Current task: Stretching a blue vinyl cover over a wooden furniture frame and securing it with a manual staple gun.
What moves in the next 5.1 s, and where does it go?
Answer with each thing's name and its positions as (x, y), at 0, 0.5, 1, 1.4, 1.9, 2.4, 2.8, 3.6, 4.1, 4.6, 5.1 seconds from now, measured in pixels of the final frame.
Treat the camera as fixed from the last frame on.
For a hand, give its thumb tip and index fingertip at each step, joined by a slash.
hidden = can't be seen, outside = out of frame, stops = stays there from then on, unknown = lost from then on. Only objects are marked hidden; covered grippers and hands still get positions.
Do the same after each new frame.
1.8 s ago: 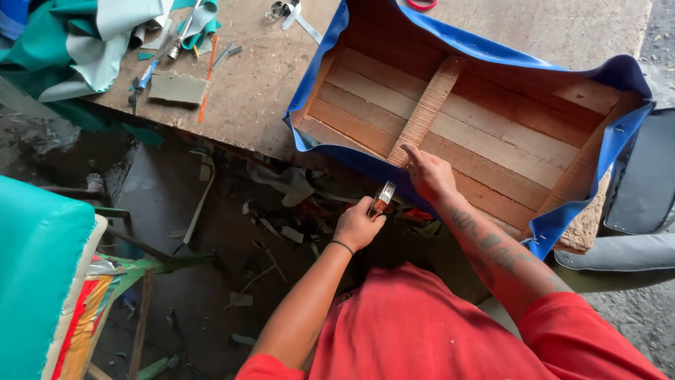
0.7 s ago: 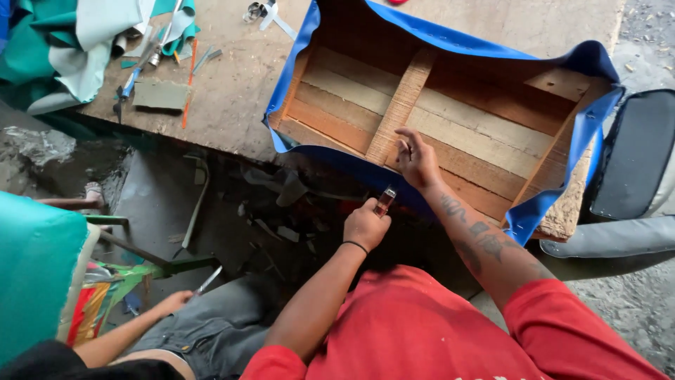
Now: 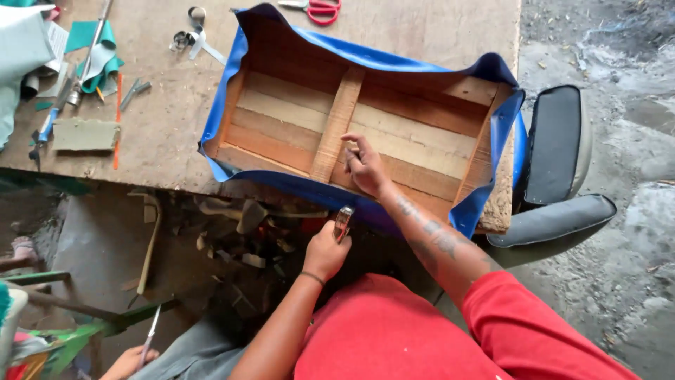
wooden frame with blue vinyl cover: (356, 121) (357, 123) (358, 131) (355, 131) (357, 117) (351, 145) (359, 145) (358, 112) (361, 110) (365, 106) (362, 111)
metal staple gun: (342, 225) (236, 236) (199, 156) (171, 162) stops
left hand: (344, 238)/(341, 237) (242, 227)/(234, 232) (209, 160)/(201, 151) (213, 174)/(215, 135) (221, 120)/(216, 117) (224, 70)/(206, 90) (243, 61)/(237, 83) (232, 52)/(220, 24) (229, 25)/(235, 39) (228, 6)/(226, 24) (236, 18)/(239, 32)
right hand: (348, 151)/(342, 140) (344, 159)/(337, 153) (324, 209)/(330, 172) (341, 207)/(337, 174) (385, 160)/(384, 116) (307, 110)/(307, 85) (286, 81)/(301, 104) (294, 27)/(298, 46) (286, 41)/(300, 63) (295, 19)/(307, 45) (281, 30)/(296, 56)

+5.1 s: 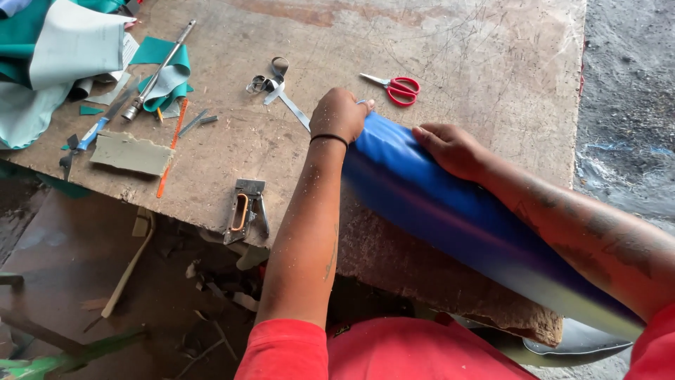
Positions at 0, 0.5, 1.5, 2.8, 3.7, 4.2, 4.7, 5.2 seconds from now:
wooden frame with blue vinyl cover: (480, 222) (497, 227) (496, 218) (519, 221) (508, 239) (475, 260) (444, 256) (440, 257)
metal staple gun: (246, 211) (246, 211) (246, 211) (246, 211) (246, 211) (246, 211) (245, 202) (250, 242)
left hand: (370, 104)/(362, 113) (369, 96)/(362, 105) (395, 105)/(385, 84) (411, 109)/(398, 122) (392, 140)/(378, 152) (367, 190)/(364, 185) (270, 229)/(244, 204) (255, 232)/(249, 237)
right hand: (415, 128)/(418, 151) (402, 174)/(400, 127) (397, 114)/(406, 139) (431, 111)/(422, 132) (406, 152)/(406, 168) (388, 186)/(395, 211) (332, 225)/(343, 237) (334, 222)/(344, 234)

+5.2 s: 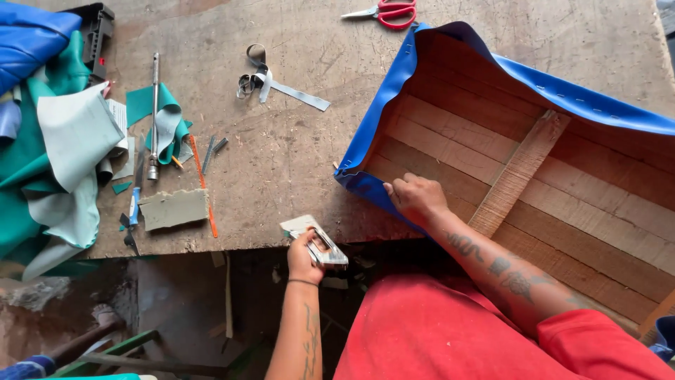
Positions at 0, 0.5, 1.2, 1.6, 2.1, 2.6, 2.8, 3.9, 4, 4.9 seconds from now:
wooden frame with blue vinyl cover: (522, 174) (523, 178) (524, 177) (524, 179) (528, 180) (546, 182) (542, 185) outside outside (655, 110)
metal staple gun: (315, 241) (359, 209) (378, 226) (385, 232) (392, 232) (320, 217) (315, 223) stops
left hand: (315, 228)/(312, 235) (364, 225)/(357, 224) (389, 243)/(379, 234) (396, 246)/(380, 243) (395, 248)/(387, 244) (337, 231)/(314, 215) (398, 226)/(391, 203) outside outside outside
right hand: (388, 186)/(404, 194) (386, 186)/(402, 193) (388, 184)/(402, 191) (388, 183)/(403, 189) (387, 183)/(403, 188) (467, 262)/(479, 209) (490, 269)/(496, 227) outside outside (540, 36)/(529, 61)

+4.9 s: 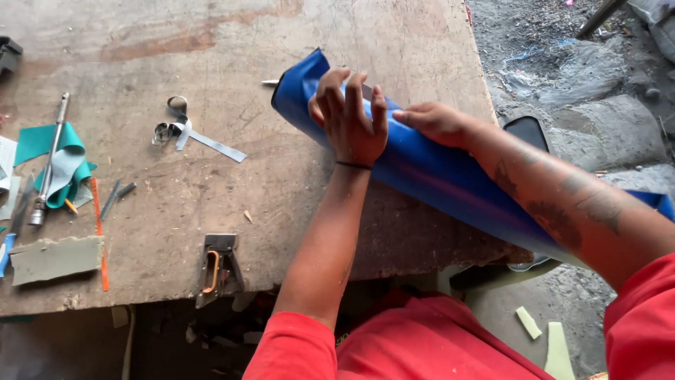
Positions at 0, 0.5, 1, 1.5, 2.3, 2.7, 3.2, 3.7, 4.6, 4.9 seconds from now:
wooden frame with blue vinyl cover: (464, 174) (418, 217) (415, 217) (427, 224) (432, 229) (437, 230) (438, 226) (439, 227) (422, 231) (423, 233)
metal staple gun: (218, 268) (218, 268) (225, 255) (304, 266) (316, 269) (326, 284) (333, 291) (328, 290) (208, 270) (208, 270)
left hand: (376, 93)/(364, 77) (308, 233)/(303, 220) (235, 272)/(230, 266) (308, 279)/(297, 280) (319, 285)/(313, 280) (322, 305)/(321, 290) (333, 309)/(331, 301) (329, 308)/(332, 298) (278, 272)/(275, 252) (265, 259)/(275, 255)
right hand: (395, 114)/(393, 131) (334, 249)/(337, 237) (332, 237)/(331, 226) (339, 240)/(324, 220) (339, 239)/(322, 217) (343, 238)/(324, 214) (350, 229)/(332, 210) (333, 235)/(334, 226) (333, 303)/(330, 268) (285, 283)/(290, 257)

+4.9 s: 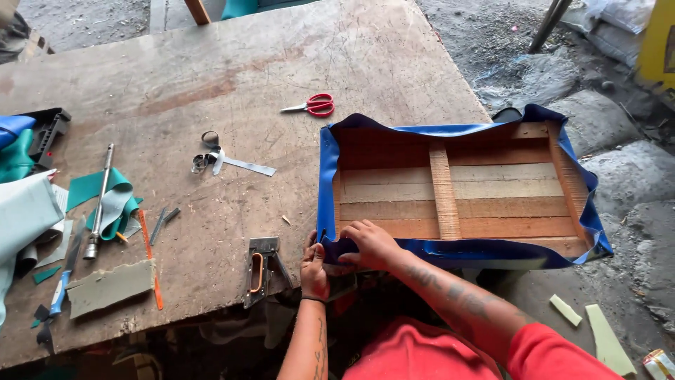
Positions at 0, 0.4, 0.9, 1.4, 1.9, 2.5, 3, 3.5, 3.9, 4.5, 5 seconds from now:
metal staple gun: (263, 270) (263, 270) (263, 270) (263, 270) (263, 270) (293, 273) (309, 252) (319, 261) (331, 263) (354, 262) (343, 245)
left hand: (317, 244)/(325, 240) (315, 246)/(325, 245) (321, 243)/(300, 233) (321, 246)/(313, 236) (295, 251)/(283, 247) (292, 297)/(294, 289) (307, 271)/(305, 268) (319, 280)/(318, 277) (334, 278)/(328, 280) (345, 293)/(343, 291) (335, 277)/(330, 276)
right hand: (340, 260)/(340, 236) (328, 251)/(344, 246) (330, 247)/(345, 247) (330, 244)/(344, 250) (330, 241)/(340, 247) (329, 238)/(337, 245) (328, 239)/(338, 243) (325, 236)/(338, 240) (323, 236)/(338, 238) (336, 205)/(334, 212) (339, 204)/(338, 211)

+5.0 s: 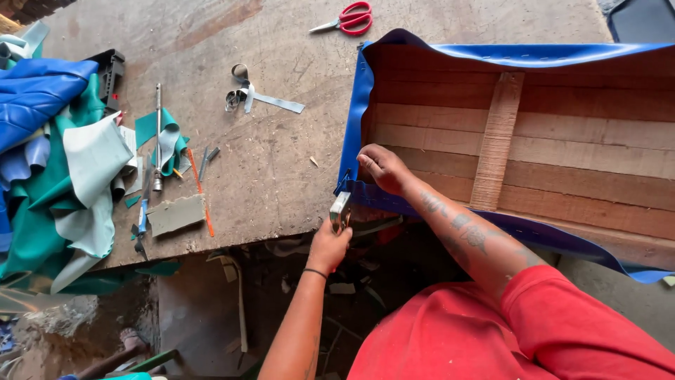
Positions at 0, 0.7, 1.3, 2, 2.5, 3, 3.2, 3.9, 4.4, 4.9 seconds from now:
wooden frame with blue vinyl cover: (514, 142) (526, 138) (533, 142) (501, 102) (504, 53) (495, 45) (492, 42) (484, 41) (482, 44) (476, 53)
metal staple gun: (340, 212) (290, 208) (327, 226) (327, 226) (327, 226) (327, 226) (327, 226) hidden hidden hidden
left hand: (351, 231)/(348, 229) (298, 213)/(293, 220) (347, 169)/(338, 165) (556, 108)/(539, 85) outside/(659, 15) outside outside outside outside (670, 20)/(653, 18)
right hand: (358, 153)/(359, 161) (378, 150)/(378, 154) outside outside outside outside outside outside outside outside

